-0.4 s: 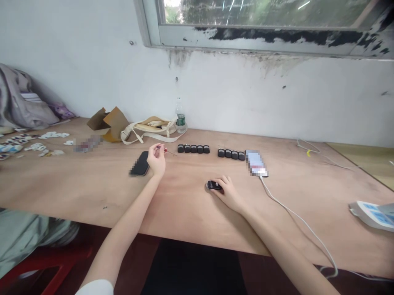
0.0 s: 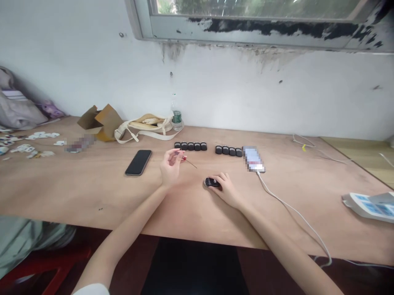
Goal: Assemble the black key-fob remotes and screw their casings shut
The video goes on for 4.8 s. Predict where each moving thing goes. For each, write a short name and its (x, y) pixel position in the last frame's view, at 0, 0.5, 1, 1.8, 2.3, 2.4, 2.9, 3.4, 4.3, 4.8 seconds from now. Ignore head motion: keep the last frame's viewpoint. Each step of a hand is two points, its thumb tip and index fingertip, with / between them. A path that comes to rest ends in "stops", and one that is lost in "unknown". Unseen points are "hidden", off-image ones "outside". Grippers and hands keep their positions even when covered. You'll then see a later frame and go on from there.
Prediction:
small red-handled screwdriver: (186, 160) (197, 168) (198, 168) (199, 170) (199, 170) (199, 170) (199, 169) stops
left hand: (182, 153)/(179, 150) (195, 160)/(193, 157) (196, 162)/(194, 158) (197, 163)/(196, 160) (197, 164)/(196, 160) (197, 163)/(196, 159) (196, 163)/(195, 159) stops

